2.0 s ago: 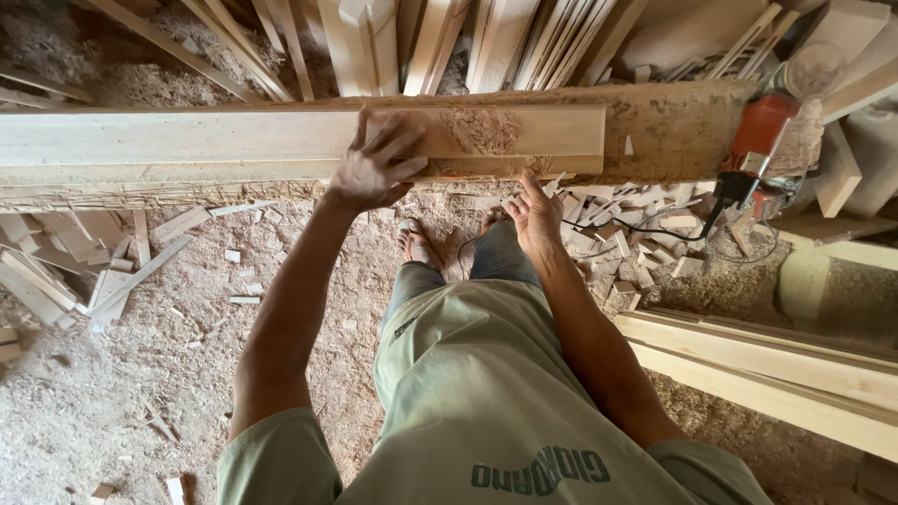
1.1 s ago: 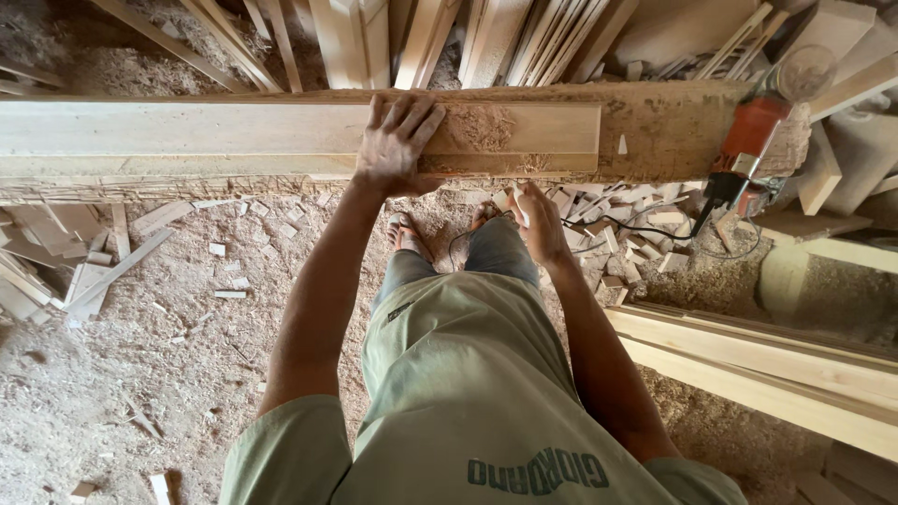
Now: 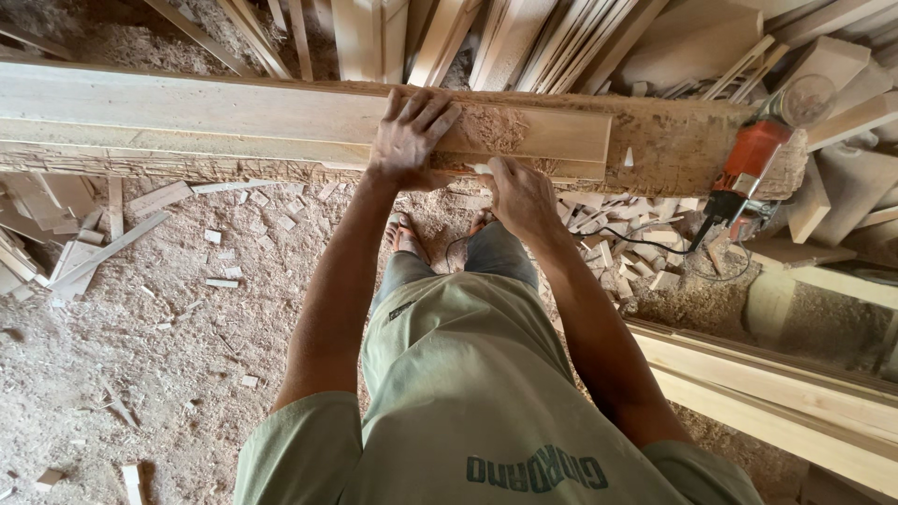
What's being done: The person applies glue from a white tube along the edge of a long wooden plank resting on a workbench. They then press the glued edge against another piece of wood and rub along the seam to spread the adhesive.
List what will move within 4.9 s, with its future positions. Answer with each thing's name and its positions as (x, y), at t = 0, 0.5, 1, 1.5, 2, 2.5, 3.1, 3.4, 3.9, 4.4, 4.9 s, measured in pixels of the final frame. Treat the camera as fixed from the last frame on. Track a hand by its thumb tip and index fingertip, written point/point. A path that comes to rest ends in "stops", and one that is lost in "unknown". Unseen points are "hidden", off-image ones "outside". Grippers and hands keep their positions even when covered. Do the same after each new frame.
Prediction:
small white glue tube: (484, 170) (484, 169) (488, 167) (474, 167) (498, 175) (497, 175) (505, 174) (494, 170) (498, 170) (510, 173) (512, 176)
right hand: (485, 174)/(493, 176) (493, 173)/(494, 176) (501, 173)/(498, 166) (479, 169)/(485, 171) (503, 181)/(507, 184) (509, 181)/(509, 183) (510, 181)/(515, 183) (503, 175)/(505, 181) (510, 176)/(511, 180) (517, 181)/(520, 184) (518, 183)/(523, 187)

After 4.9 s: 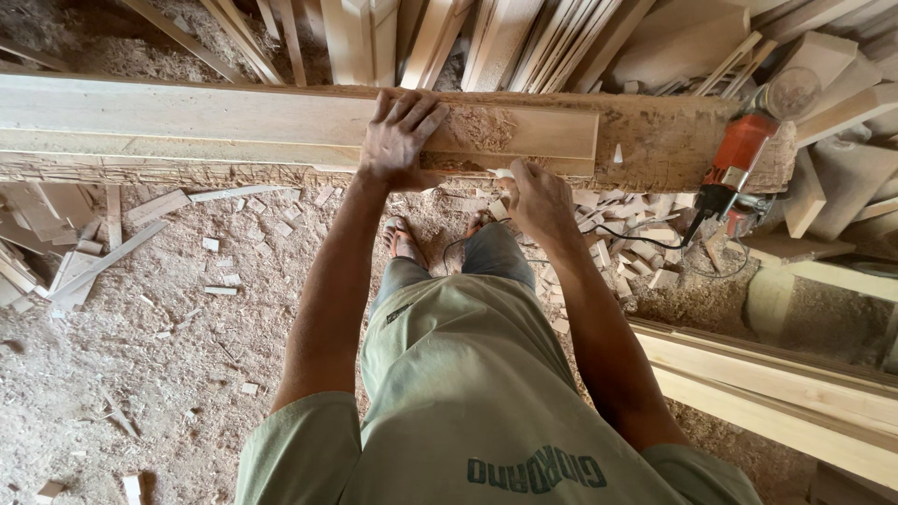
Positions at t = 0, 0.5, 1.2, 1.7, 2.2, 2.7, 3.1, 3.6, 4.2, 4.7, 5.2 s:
small white glue tube: (504, 174) (508, 174) (511, 175) (513, 174) (517, 174) (539, 163) (537, 177) (544, 180) (506, 176) (475, 175) (473, 170)
right hand: (510, 180)/(515, 184) (513, 182)/(518, 184) (517, 180)/(521, 184) (521, 180)/(524, 179) (525, 182)/(528, 189) (533, 172)/(533, 171) (527, 181)/(522, 176) (531, 180)/(523, 179) (508, 188)/(511, 176) (472, 183)/(489, 185) (476, 176)/(491, 184)

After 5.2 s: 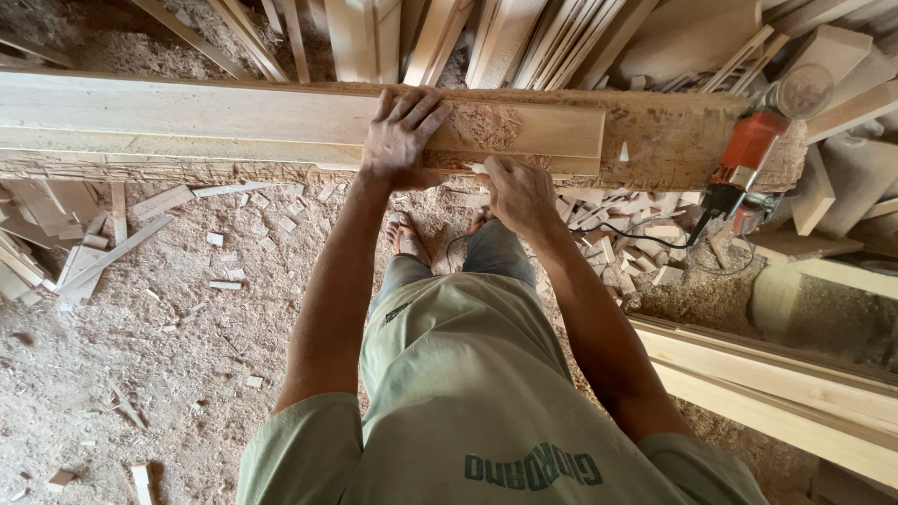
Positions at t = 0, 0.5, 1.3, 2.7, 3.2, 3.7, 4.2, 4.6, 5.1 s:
small white glue tube: (478, 168) (482, 168) (503, 169) (465, 164) (471, 160) (631, 164) (655, 146) (648, 137) (593, 112)
thin wooden strip: hidden hidden hidden hidden hidden hidden (469, 171) (448, 165) (435, 171)
long pale wooden plank: (305, 126) (305, 126) (305, 126) (305, 126) (305, 126) (305, 126) (305, 126) (305, 126) (271, 139)
left hand: (445, 183)/(446, 104) (442, 181)/(447, 102) (441, 177)/(449, 101) (452, 179)/(441, 95) (428, 173)/(405, 104) (394, 171)/(350, 126) (356, 154)/(332, 157) (335, 156)/(338, 157) (333, 159)/(337, 155)
right hand: (481, 174)/(496, 182) (483, 173)/(494, 178) (506, 172)/(517, 185) (465, 170)/(476, 174) (475, 168)/(474, 162) (611, 162)/(617, 165) (642, 138)/(651, 143) (634, 134)/(647, 149) (581, 110)/(589, 95)

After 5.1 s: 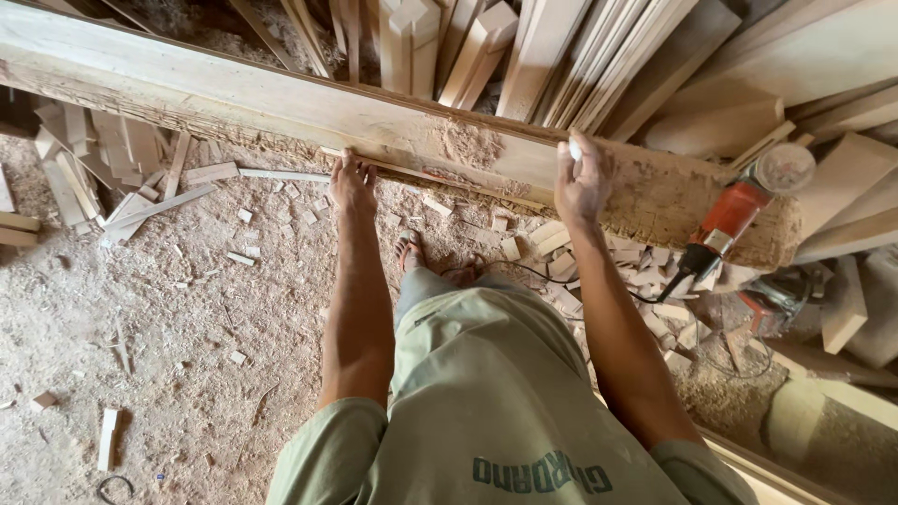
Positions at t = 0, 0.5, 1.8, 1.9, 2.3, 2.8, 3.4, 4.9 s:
small white glue tube: (575, 150) (569, 135) (567, 134) (565, 137) (565, 134) (563, 128) (571, 155) (571, 151)
long pale wooden plank: (288, 112) (279, 114) (275, 100) (273, 100) (278, 99) (277, 99) (286, 118) (286, 111)
right hand: (565, 146)/(574, 135) (554, 134)/(560, 120) (553, 129)/(558, 118) (552, 128)/(559, 117) (552, 128)/(558, 116) (551, 125)/(555, 111) (555, 152)/(559, 138) (556, 151)/(559, 135)

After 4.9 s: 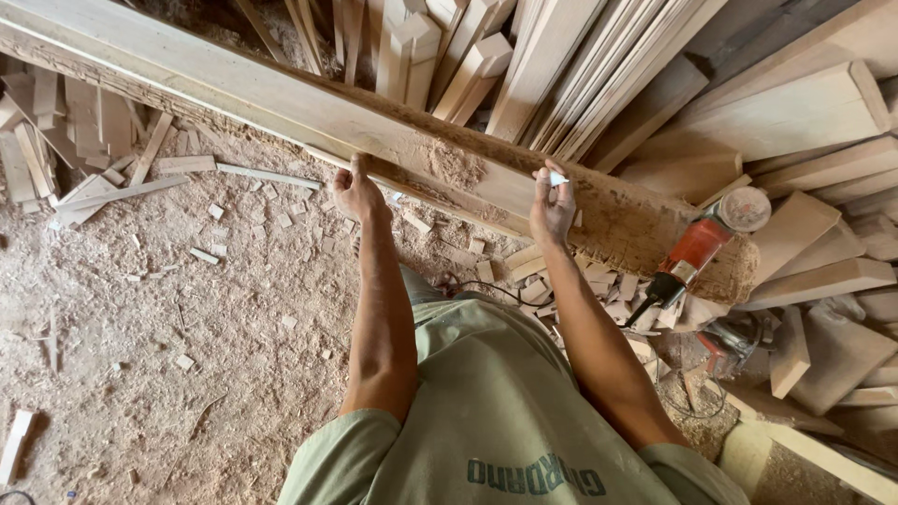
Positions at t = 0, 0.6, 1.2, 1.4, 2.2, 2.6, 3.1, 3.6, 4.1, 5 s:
small white glue tube: (556, 178) (558, 182) (557, 181) (559, 182) (562, 181) (573, 183) (569, 182) (570, 191) (631, 254) (534, 255)
thin wooden strip: (414, 192) (409, 194) (401, 182) (399, 180) (447, 172) (515, 243) (514, 270) (515, 303) (557, 230) hidden
long pale wooden plank: (281, 107) (302, 117) (316, 121) (324, 126) (327, 129) (331, 133) (342, 132) (348, 129) (323, 121) (323, 121)
left hand: (354, 156)/(350, 168) (364, 163)/(353, 170) (362, 146)/(348, 162) (367, 144)/(351, 163) (468, 168)/(447, 169) (534, 263)/(543, 242) (528, 293)/(536, 276) (544, 331)/(549, 329) (563, 228)/(561, 234) (469, 257)/(471, 245)
right hand: (542, 176)/(546, 163) (543, 178)/(546, 165) (543, 176)/(547, 165) (545, 176)/(549, 165) (546, 175)/(554, 162) (559, 177)/(558, 165) (557, 177)/(557, 164) (556, 185)/(554, 173) (615, 243)/(618, 235) (519, 249)/(513, 248)

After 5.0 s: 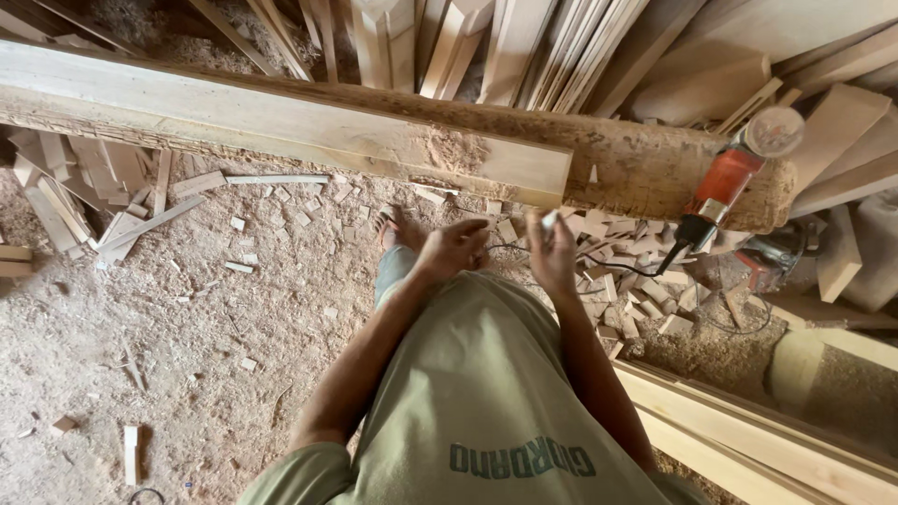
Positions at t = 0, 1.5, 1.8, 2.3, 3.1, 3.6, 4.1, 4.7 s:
small white glue tube: (550, 220) (367, 220) (371, 231) (392, 252) hidden hidden hidden hidden
left hand: (483, 236)/(482, 221) (372, 225)/(372, 211) (380, 236)/(377, 224) (408, 252)/(402, 239) (413, 252)/(405, 240) stops
right hand: (534, 218)/(527, 216) (454, 175)/(444, 167) (473, 153)/(473, 151) (484, 174)/(477, 167) (473, 176)/(480, 179) (479, 178)/(481, 163) (478, 177)/(482, 172) (478, 171)/(482, 163)

